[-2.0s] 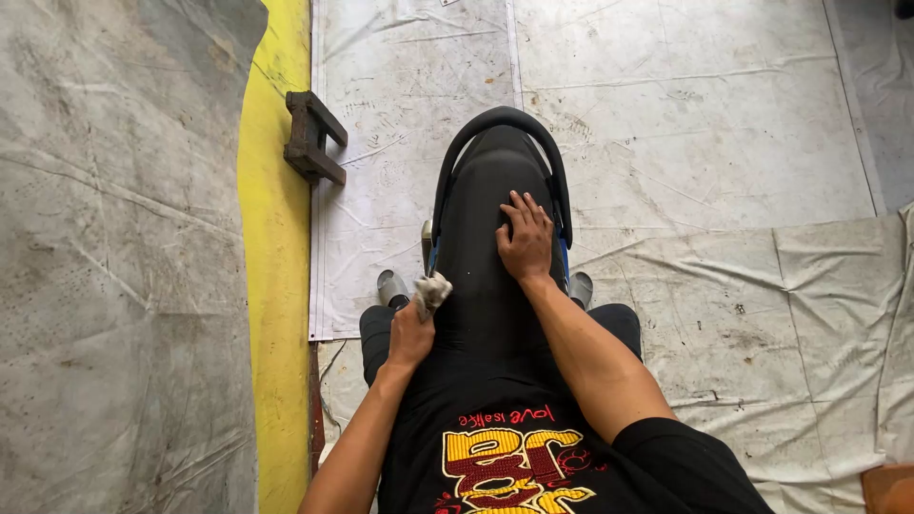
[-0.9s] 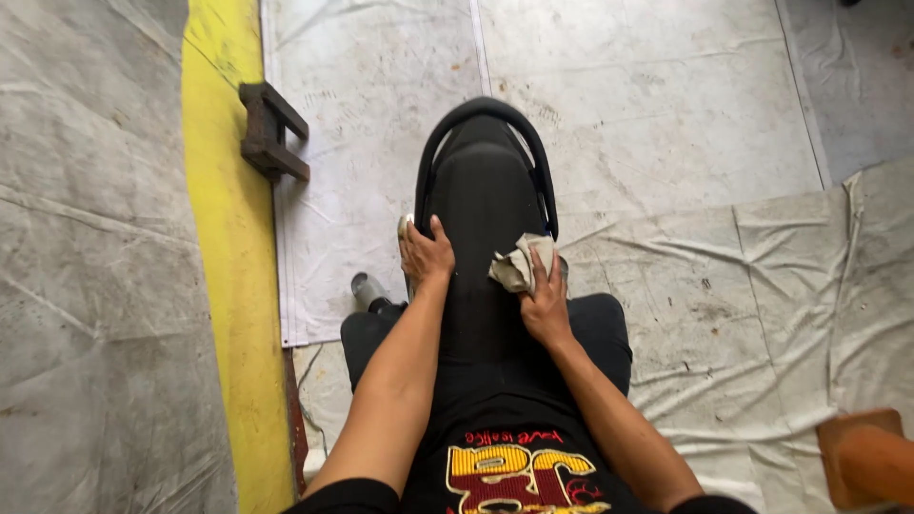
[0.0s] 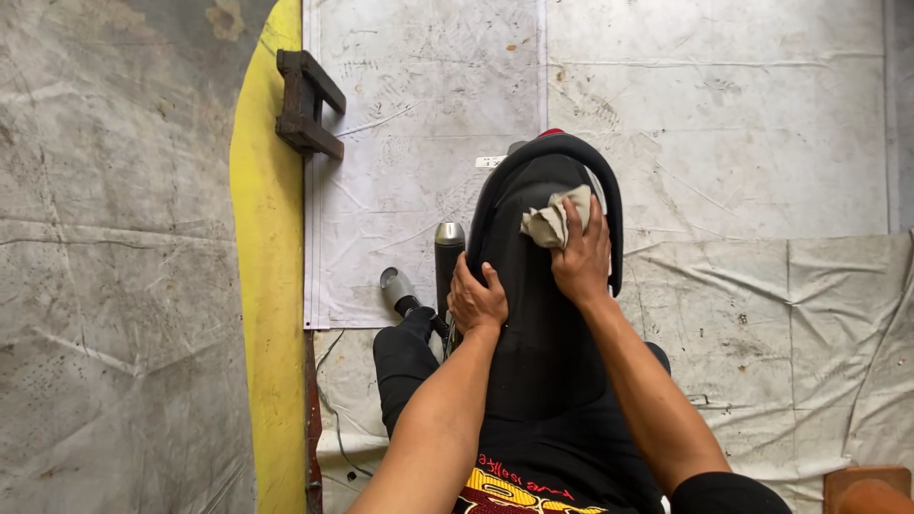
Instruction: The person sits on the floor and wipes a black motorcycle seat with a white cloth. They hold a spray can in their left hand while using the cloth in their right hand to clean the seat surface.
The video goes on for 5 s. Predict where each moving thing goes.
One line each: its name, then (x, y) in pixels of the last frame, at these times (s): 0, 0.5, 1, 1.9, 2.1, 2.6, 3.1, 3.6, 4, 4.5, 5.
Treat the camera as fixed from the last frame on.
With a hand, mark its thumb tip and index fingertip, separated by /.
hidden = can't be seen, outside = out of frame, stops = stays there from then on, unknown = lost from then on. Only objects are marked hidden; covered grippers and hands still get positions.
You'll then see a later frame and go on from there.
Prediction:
white cleaning cloth: (553, 218) (541, 194) (592, 269) (588, 368) (584, 361) (592, 278) (578, 206) (580, 202) (604, 290) (621, 363) (611, 344)
right hand: (555, 238)/(566, 199) (568, 214)/(538, 180) (608, 297)/(610, 266) (599, 397)/(600, 356) (606, 383)/(597, 349) (612, 289)/(608, 268) (602, 211)/(593, 189) (594, 221)/(598, 187) (615, 309)/(621, 293) (615, 373)/(631, 356) (614, 358)/(629, 330)

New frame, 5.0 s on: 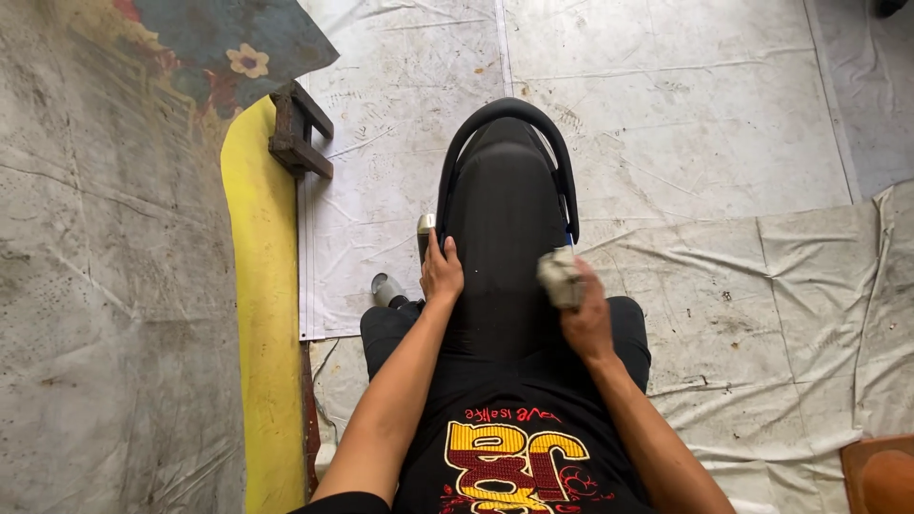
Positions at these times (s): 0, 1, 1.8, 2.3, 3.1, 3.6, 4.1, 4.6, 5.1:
white cleaning cloth: (560, 277) (521, 214) (523, 297) (458, 288) (455, 260) (479, 168) (484, 155) (465, 193) (445, 275)
left hand: (450, 238)/(429, 229) (452, 241)/(435, 234) (474, 288)/(436, 266) (451, 277)/(456, 260) (482, 271)/(460, 240) (499, 189)/(491, 150) (499, 167)/(493, 139) (477, 214)/(471, 177) (456, 287)/(440, 256)
right hand: (564, 290)/(573, 261) (544, 229)/(524, 191) (533, 306)/(518, 283) (486, 314)/(479, 276) (498, 217)/(506, 186) (509, 212)/(508, 185) (509, 218)/(506, 189) stops

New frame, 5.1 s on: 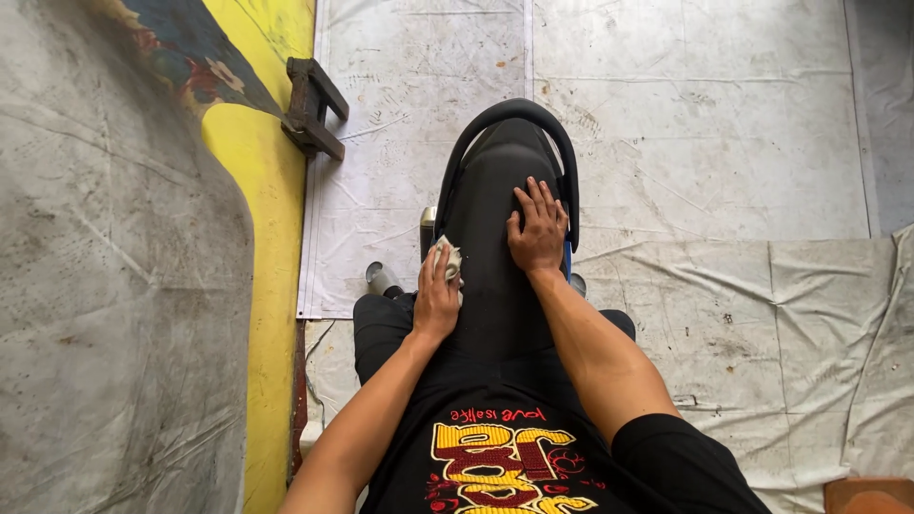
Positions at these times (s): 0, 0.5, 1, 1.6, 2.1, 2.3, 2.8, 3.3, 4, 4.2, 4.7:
white cleaning cloth: (448, 263) (442, 301) (446, 251) (483, 171) (499, 144) (495, 148) (440, 291) (480, 274) (528, 249) (523, 244) (526, 199)
left hand: (459, 276)/(445, 243) (453, 308)/(436, 281) (457, 267)/(445, 233) (491, 191)/(494, 155) (500, 156)/(496, 137) (493, 163)/(494, 136) (440, 297)/(438, 276) (477, 271)/(478, 247) (475, 225)/(435, 218) (464, 217)/(434, 215) (453, 213)/(436, 208)
right hand: (515, 215)/(517, 189) (515, 214)/(516, 192) (515, 214)/(515, 191) (515, 215)/(515, 189) (517, 216)/(518, 191) (516, 215)/(518, 190) (521, 212)/(522, 190) (533, 265)/(524, 242) (519, 266)/(539, 233) (507, 263)/(508, 236) (516, 213)/(520, 183)

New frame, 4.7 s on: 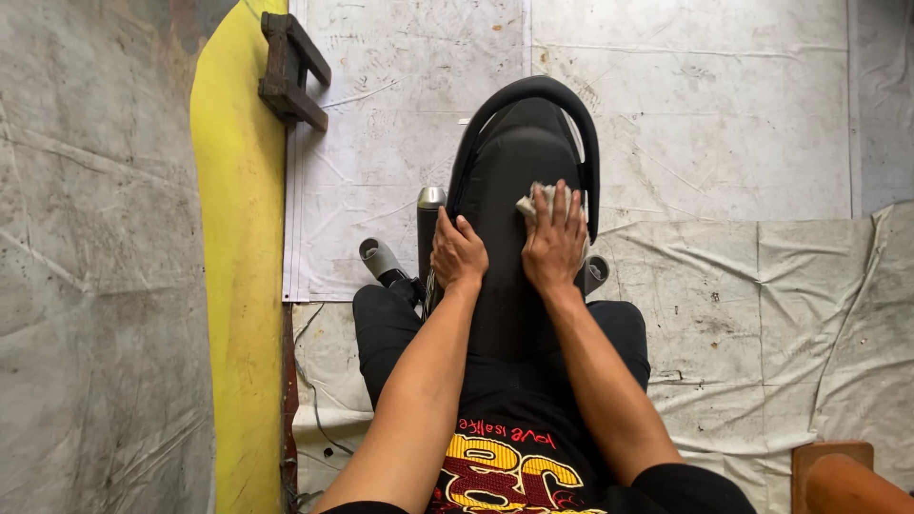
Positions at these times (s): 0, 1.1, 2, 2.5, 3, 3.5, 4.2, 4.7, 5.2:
white cleaning cloth: (543, 204) (545, 116) (574, 277) (557, 275) (545, 190) (518, 126) (499, 134) (576, 198) (583, 276)
right hand: (530, 219)/(537, 187) (537, 126)/(542, 109) (567, 289)/(580, 261) (540, 294)/(564, 254) (534, 202)/(538, 172) (511, 139)/(508, 115) (506, 153)/(493, 127) (576, 211)/(589, 177) (588, 285)/(593, 259)

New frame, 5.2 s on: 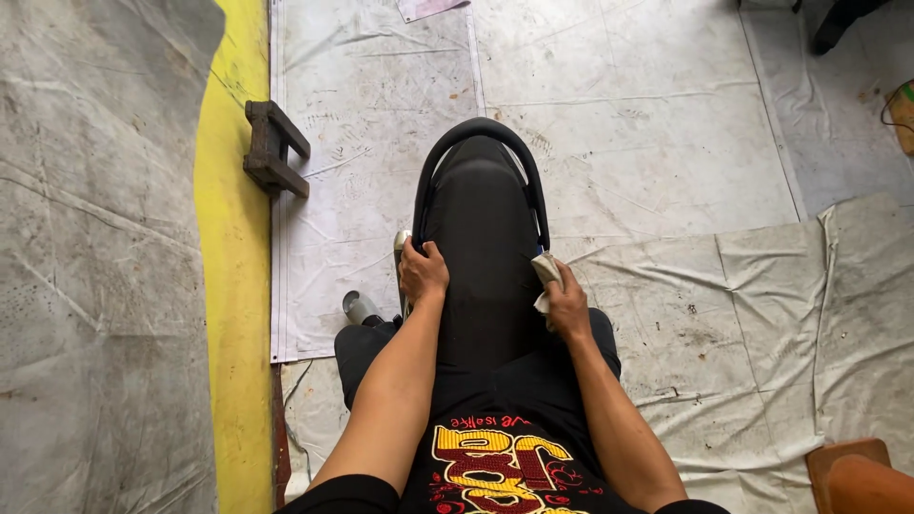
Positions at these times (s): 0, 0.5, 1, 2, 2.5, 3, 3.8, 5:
white cleaning cloth: (546, 274) (581, 251) (510, 230) (474, 149) (472, 159) (477, 245) (475, 270) (450, 229)
left hand: (426, 241)/(407, 238) (431, 252)/(406, 243) (433, 250)/(417, 243) (435, 248)/(417, 237) (431, 250)/(414, 240) (434, 254)/(417, 244) (473, 273)/(459, 250) (450, 243)/(443, 219)
right hand: (551, 281)/(553, 258) (575, 253)/(578, 246) (518, 241)/(512, 215) (447, 154)/(442, 139) (449, 174)/(440, 157) (476, 249)/(466, 239) (500, 265)/(471, 256) (473, 208)/(482, 172)

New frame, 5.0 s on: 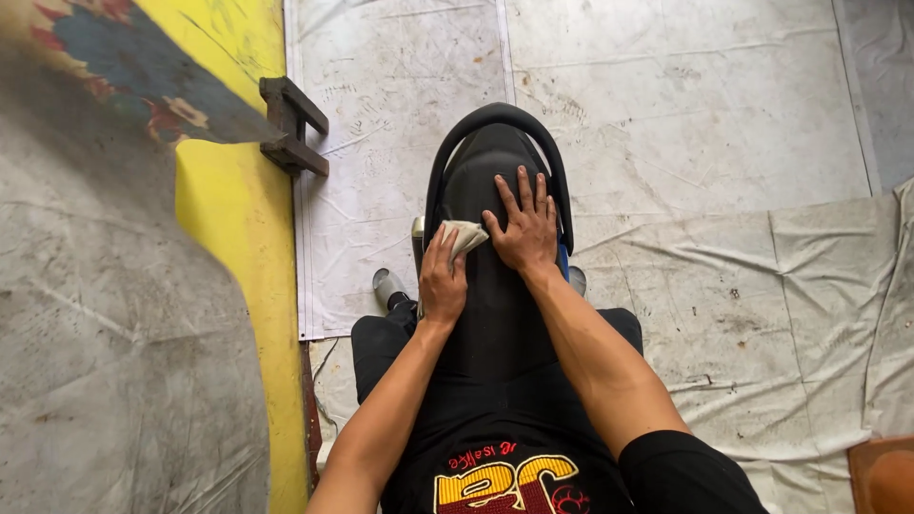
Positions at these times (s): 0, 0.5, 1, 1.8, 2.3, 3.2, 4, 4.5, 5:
white cleaning cloth: (461, 238) (487, 143) (464, 164) (417, 304) (492, 289) (490, 227) (461, 303) (486, 328) (512, 253)
left hand: (461, 254)/(454, 228) (484, 148)/(477, 136) (459, 169)/(455, 153) (417, 306)/(418, 306) (490, 308)/(493, 275) (488, 233)/(493, 202) (416, 274)/(417, 250) (430, 259)/(426, 247) (437, 255)/(426, 243)
right hand: (487, 216)/(497, 177) (496, 213)/(498, 177) (497, 215)/(499, 178) (502, 213)/(505, 182) (510, 212)/(511, 183) (515, 211)/(513, 189) (481, 309)/(479, 289) (481, 353)/(475, 335) (511, 260)/(510, 243)

